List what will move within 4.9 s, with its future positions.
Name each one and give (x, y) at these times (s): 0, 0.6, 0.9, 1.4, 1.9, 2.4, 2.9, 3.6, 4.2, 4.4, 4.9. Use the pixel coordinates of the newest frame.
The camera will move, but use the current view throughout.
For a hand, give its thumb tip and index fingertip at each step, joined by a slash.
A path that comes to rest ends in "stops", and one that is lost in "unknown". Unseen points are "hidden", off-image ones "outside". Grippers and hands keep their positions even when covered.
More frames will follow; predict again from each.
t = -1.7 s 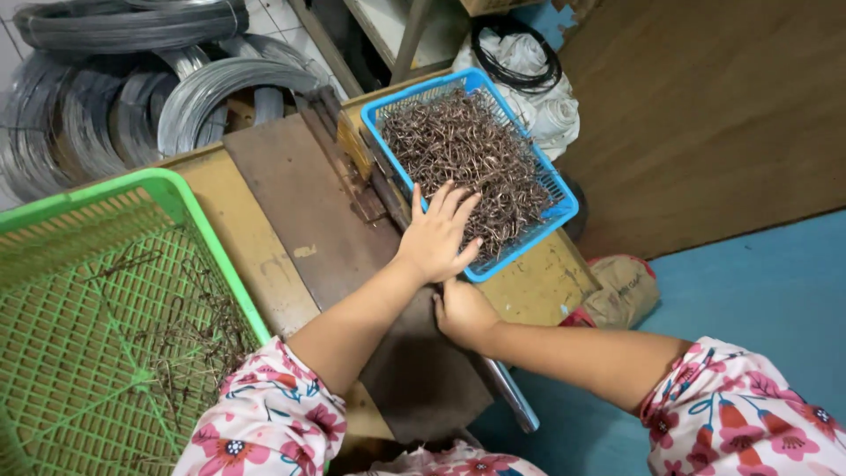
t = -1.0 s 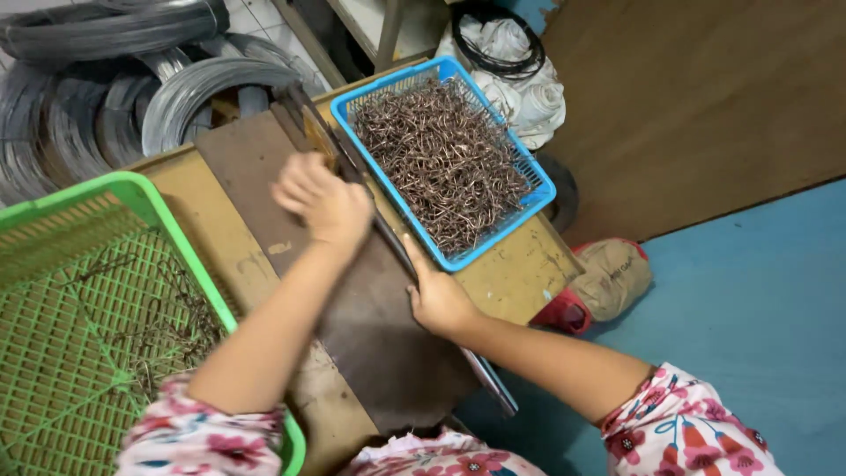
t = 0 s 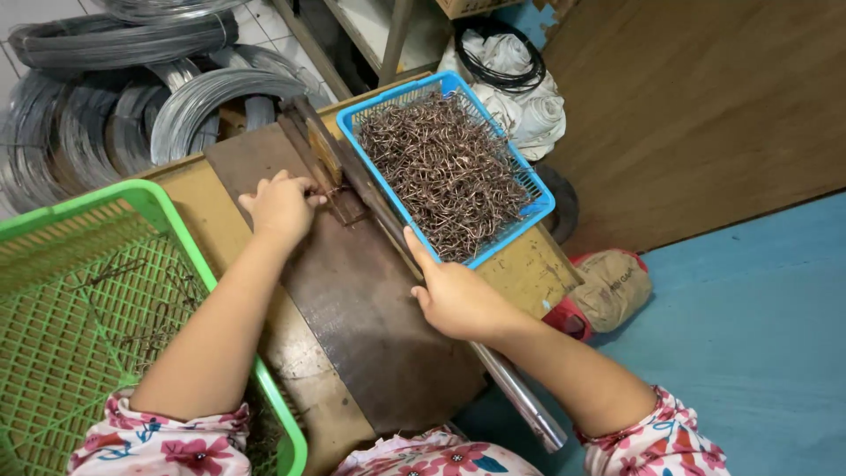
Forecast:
long steel press lever: (404, 245) (400, 257) (399, 257) (398, 258) (395, 254) (385, 251) stops
small copper wire piece: (326, 194) (315, 263) hidden hidden hidden hidden hidden hidden hidden hidden hidden
small copper wire piece: hidden hidden hidden hidden hidden hidden hidden (177, 354) (193, 349) (187, 357) (161, 336)
left hand: (318, 204)/(316, 196) (315, 261)/(303, 268) (438, 157)/(451, 124) (373, 229)/(348, 157) (220, 385)/(133, 355) (240, 379)/(180, 355) (233, 375)/(194, 355) (197, 366)/(188, 352) (173, 364)/(194, 340) (168, 372)/(191, 346) (139, 344)/(153, 332)
right hand: (419, 295)/(411, 234) (412, 310)/(410, 256) (412, 311)/(411, 260) (417, 310)/(415, 261) (413, 311)/(407, 255) (404, 295)/(396, 243) (401, 293)/(391, 241) (402, 294)/(394, 242) (392, 300)/(388, 245) stops

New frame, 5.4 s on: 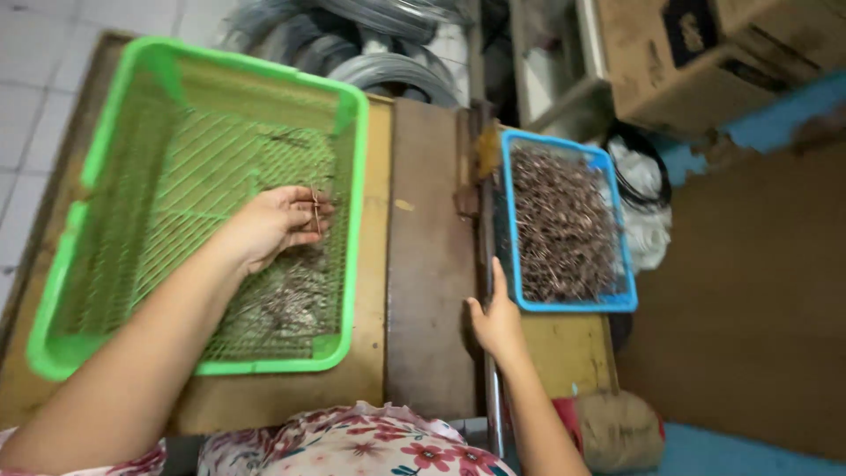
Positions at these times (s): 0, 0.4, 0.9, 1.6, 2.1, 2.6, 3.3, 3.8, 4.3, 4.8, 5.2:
long steel press lever: (488, 262) (492, 268) (519, 269) (516, 264) (510, 262) (505, 267) (499, 271) (501, 272) (500, 268) (497, 273) (496, 274)
small copper wire piece: (316, 212) (436, 186) (454, 185) (470, 184) (473, 185) (479, 186) (491, 188) stops
left hand: (308, 217)/(322, 196) (426, 206)/(430, 191) (439, 196)/(445, 188) (462, 182)/(470, 175) (462, 183)/(469, 177) (481, 183)/(494, 151) (550, 288)/(563, 251) (546, 289)/(572, 246) stops
right hand: (470, 305)/(496, 261) (474, 315)/(500, 270) (498, 313)/(521, 267) (503, 312)/(521, 267) (497, 311)/(515, 267) (496, 308)/(515, 271) (487, 311)/(500, 305) (485, 309)/(493, 318) (484, 314)/(493, 318) (485, 316)/(494, 313) (479, 311)/(494, 302)

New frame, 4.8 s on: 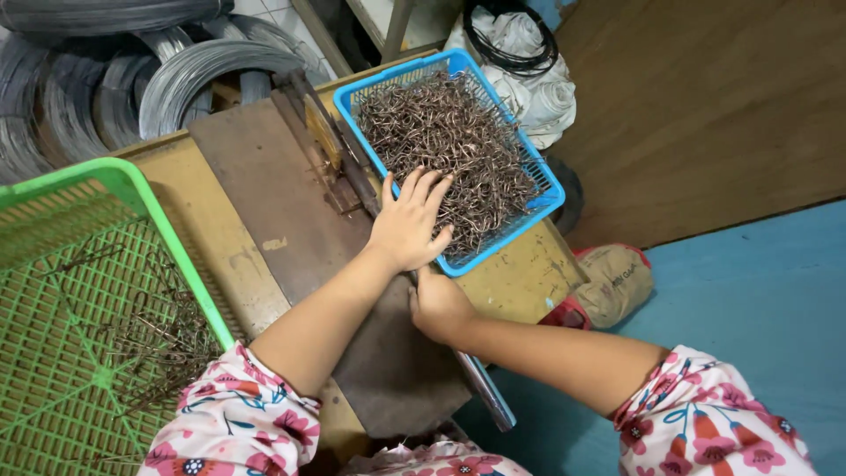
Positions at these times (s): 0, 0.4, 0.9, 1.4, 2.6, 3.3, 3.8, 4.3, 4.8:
long steel press lever: (398, 245) (397, 248) (389, 244) (394, 246) (386, 254) (394, 252) (388, 261) (377, 241) (381, 233)
small copper wire piece: (325, 175) (325, 175) (317, 168) (317, 168) (334, 217) hidden hidden hidden hidden
left hand: (450, 232)/(448, 178) (445, 231)/(444, 179) (322, 186)/(299, 162) (309, 173)/(305, 169) (307, 231)/(317, 231) (376, 223)/(340, 144) (267, 327)/(197, 252) (163, 280)/(147, 266) (181, 274)/(165, 272)
right hand: (412, 291)/(420, 281) (404, 292)/(415, 271) (403, 294)/(398, 243) (406, 297)/(399, 243) (397, 306)/(399, 249) (403, 305)/(404, 252) (402, 308)/(401, 253) (396, 292)/(391, 237) (402, 285)/(397, 232)

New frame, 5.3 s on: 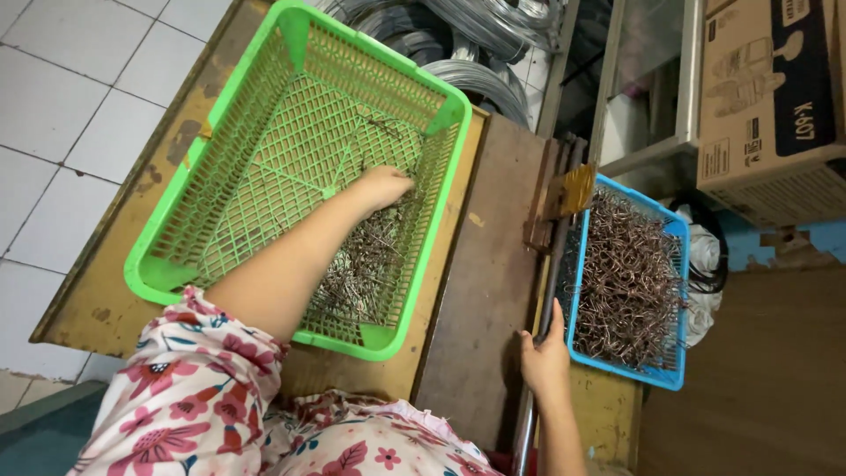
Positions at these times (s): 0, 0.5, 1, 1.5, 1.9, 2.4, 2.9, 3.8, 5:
long steel press lever: (547, 294) (549, 295) (547, 301) (556, 309) (571, 308) (577, 308) (573, 304) (560, 312) (548, 310)
small copper wire piece: hidden (405, 172) (428, 184) (524, 219) (533, 214) (552, 213) (555, 217) (584, 230) (584, 230)
left hand: (410, 186)/(407, 189) (411, 184)/(411, 178) (425, 190)/(439, 170) (495, 221)/(502, 216) (508, 213)/(513, 212) (533, 213)/(541, 213) (539, 220)/(548, 219) (608, 332)/(634, 302) (591, 338)/(624, 309)
right hand: (529, 338)/(558, 302) (530, 338)/(558, 301) (523, 334)/(554, 300) (531, 348)/(563, 311) (550, 348)/(577, 312) (553, 350)/(580, 313) (551, 349)/(578, 311) (534, 345)/(553, 330) (520, 341)/(536, 341)

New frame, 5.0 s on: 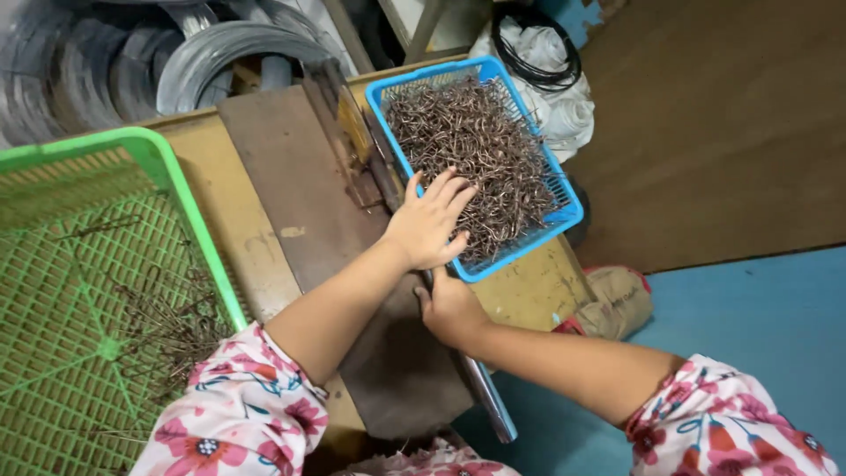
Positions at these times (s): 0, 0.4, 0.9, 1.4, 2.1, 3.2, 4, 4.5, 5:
long steel press lever: (414, 245) (414, 243) (412, 252) (404, 245) (416, 246) (402, 252) (400, 256) (400, 246) (397, 235)
small copper wire piece: (354, 176) (354, 176) (348, 172) (341, 169) (346, 183) (348, 302) hidden hidden hidden
left hand: (465, 239)/(471, 189) (463, 240)/(471, 185) (412, 217)/(413, 192) (331, 167)/(326, 160) (336, 185)/(336, 178) (344, 273)/(319, 285) (342, 264)/(270, 189) (163, 279)/(135, 263) (182, 269)/(168, 233)
right hand: (415, 290)/(431, 275) (414, 291)/(430, 273) (414, 292)/(425, 248) (414, 295)/(417, 243) (423, 296)/(425, 234) (404, 303)/(415, 255) (408, 305)/(417, 257) (405, 300)/(414, 254) (408, 292)/(415, 249)

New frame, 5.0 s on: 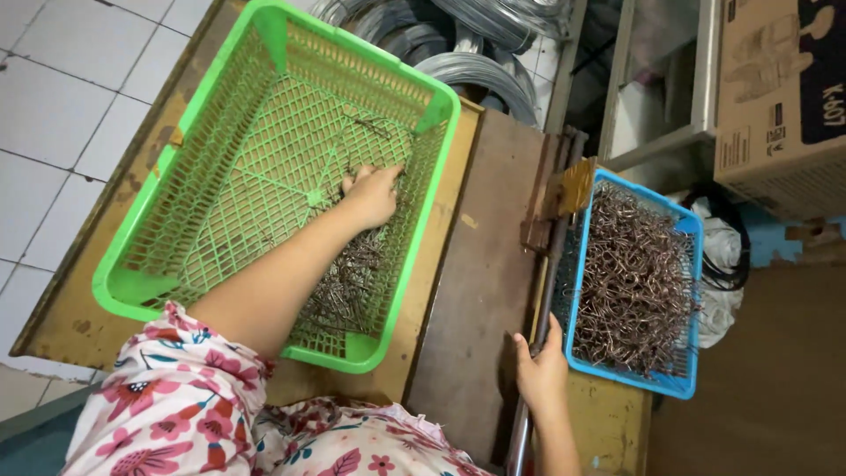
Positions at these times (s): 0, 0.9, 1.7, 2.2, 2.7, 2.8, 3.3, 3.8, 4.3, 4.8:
long steel press lever: (547, 294) (546, 294) (547, 296) (545, 295) (543, 308) (548, 313) (561, 320) (569, 327) (577, 324) (568, 311)
small copper wire piece: hidden hidden (402, 178) (403, 165) (504, 206) (509, 211) (516, 234) (523, 215) (526, 213) (536, 216)
left hand: (390, 193)/(401, 166) (394, 199)/(405, 178) (405, 194)/(404, 161) (410, 181)/(415, 165) (498, 214)/(516, 202) (507, 220)/(521, 208) (536, 225)/(521, 238) (503, 234)/(507, 225) (507, 219)/(514, 213) (527, 222)/(536, 216)
right hand: (520, 341)/(550, 315) (521, 337)/(548, 313) (522, 337)/(549, 315) (520, 337)/(550, 316) (518, 346)/(545, 322) (522, 349)/(549, 324) (534, 353)/(564, 326) (541, 357)/(573, 331) (549, 355)/(581, 326) (544, 357)/(572, 324)

